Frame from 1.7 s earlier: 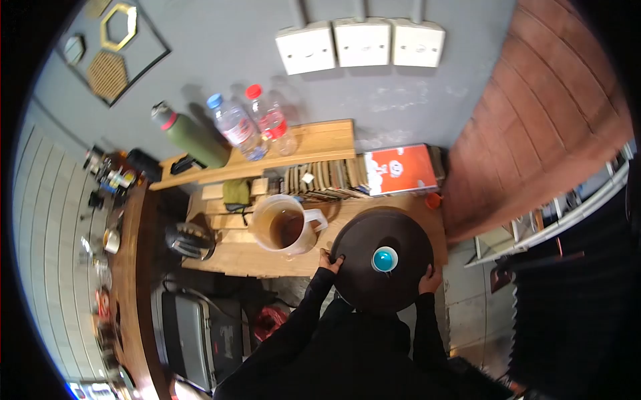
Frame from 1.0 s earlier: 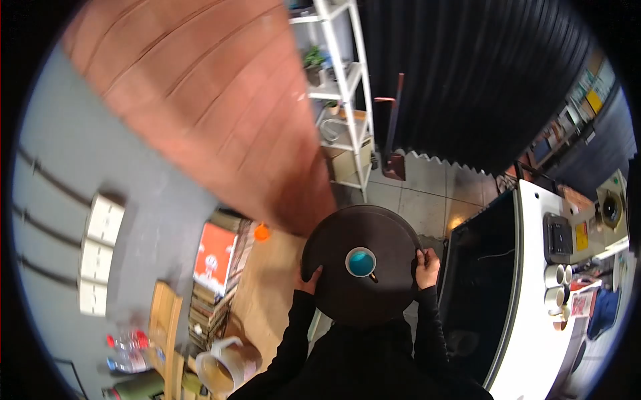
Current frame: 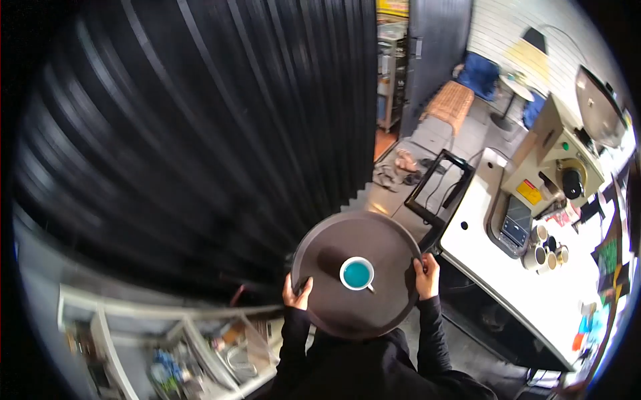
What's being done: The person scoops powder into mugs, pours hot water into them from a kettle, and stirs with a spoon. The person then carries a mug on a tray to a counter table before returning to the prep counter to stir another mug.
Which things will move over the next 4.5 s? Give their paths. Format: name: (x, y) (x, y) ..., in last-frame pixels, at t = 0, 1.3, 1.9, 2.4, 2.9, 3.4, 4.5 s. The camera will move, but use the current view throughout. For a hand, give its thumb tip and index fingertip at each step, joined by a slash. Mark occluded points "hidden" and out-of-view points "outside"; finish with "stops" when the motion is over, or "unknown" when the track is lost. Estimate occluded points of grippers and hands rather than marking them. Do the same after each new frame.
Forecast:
round dark brown tray: (357, 274) (420, 124) (458, 106) (500, 114) (540, 131) (574, 162) (616, 207)
white mug with gold handle: (357, 274) (418, 123) (458, 105) (499, 113) (540, 131) (574, 161) (617, 207)
left hand: (311, 279)/(299, 269) (395, 106)/(396, 105) (443, 90)/(442, 92) (489, 98)/(486, 98) (534, 117)/(534, 118) (569, 148)/(570, 151) (611, 193)/(611, 195)
right hand: (414, 259)/(418, 261) (453, 145)/(454, 147) (482, 124)/(481, 127) (516, 131)/(516, 133) (550, 150)/(550, 151) (580, 177)/(580, 179) (621, 223)/(621, 225)

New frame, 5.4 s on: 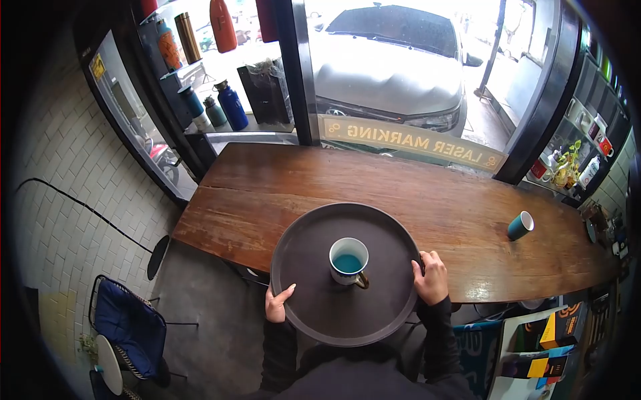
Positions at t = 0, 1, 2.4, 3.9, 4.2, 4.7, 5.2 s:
round dark brown tray: (346, 274) (346, 274) (341, 278) (393, 391) outside hidden hidden
white mug with gold handle: (349, 261) (378, 231) (402, 197) (409, 214) (409, 214) hidden hidden
left hand: (293, 288)/(287, 272) (290, 287)/(284, 273) (278, 292)/(278, 282) (318, 335)/(339, 336) outside unknown
right hand: (416, 262)/(421, 253) (368, 261)/(371, 218) (390, 206)/(405, 184) outside outside unknown

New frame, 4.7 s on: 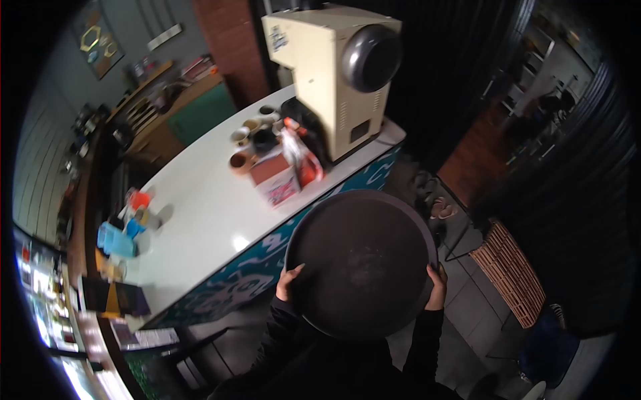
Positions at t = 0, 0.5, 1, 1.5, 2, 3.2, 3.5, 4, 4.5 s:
round dark brown tray: (362, 264) (453, 141) (464, 83) (420, 56) (371, 43) (271, 42) (239, 52) (201, 72) (192, 82)
left hand: (292, 268)/(305, 260) (393, 159)/(399, 162) (427, 100)/(425, 103) (393, 86)/(390, 86) (361, 80)/(359, 81) (268, 74)/(268, 77) (237, 89)/(236, 91) (203, 106)/(202, 109) (193, 112)/(191, 117)
right hand: (430, 264)/(425, 260) (486, 190)/(483, 188) (489, 113)/(487, 114) (441, 71)/(440, 73) (384, 51)/(382, 52) (277, 54)/(272, 56) (250, 63)/(245, 66) (213, 82)/(211, 84) (210, 84)/(211, 84)

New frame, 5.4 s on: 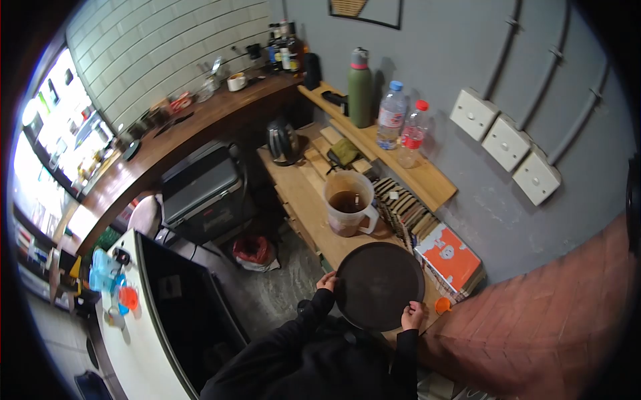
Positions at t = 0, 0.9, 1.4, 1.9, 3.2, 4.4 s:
round dark brown tray: (380, 286) (362, 275) stops
left hand: (332, 275)/(332, 270) (222, 335)/(220, 330) (168, 377)/(166, 371) outside outside outside
right hand: (405, 305)/(409, 301) (237, 321)/(236, 323) (151, 370)/(152, 372) outside outside outside

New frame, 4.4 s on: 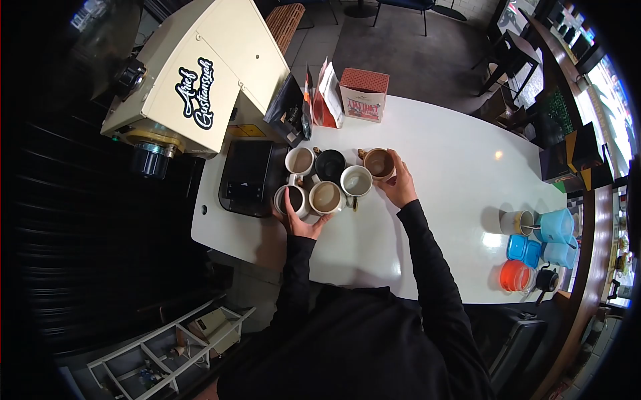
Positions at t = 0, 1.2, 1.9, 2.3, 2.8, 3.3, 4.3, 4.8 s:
white mug with gold handle: (517, 222) (517, 222) (517, 222) (517, 222) (516, 224) (498, 258) (497, 286) (494, 287)
metal spoon: (531, 226) (531, 226) (531, 226) (531, 226) (529, 228) (514, 261) (511, 292) (513, 294)
left hand: (331, 214)/(283, 189) (363, 221)/(358, 204) (462, 283)/(472, 272) (495, 256)/(504, 225) (519, 242)/(527, 217) (503, 275)/(511, 249) (499, 300)/(513, 277) (493, 301)/(511, 279)
right hand: (373, 182)/(389, 149) (446, 256)/(450, 247) (469, 318)/(473, 314) (475, 328)/(479, 323) (525, 304)/(526, 300) (532, 294)/(536, 289) (503, 299)/(506, 294) (505, 301)/(508, 297)

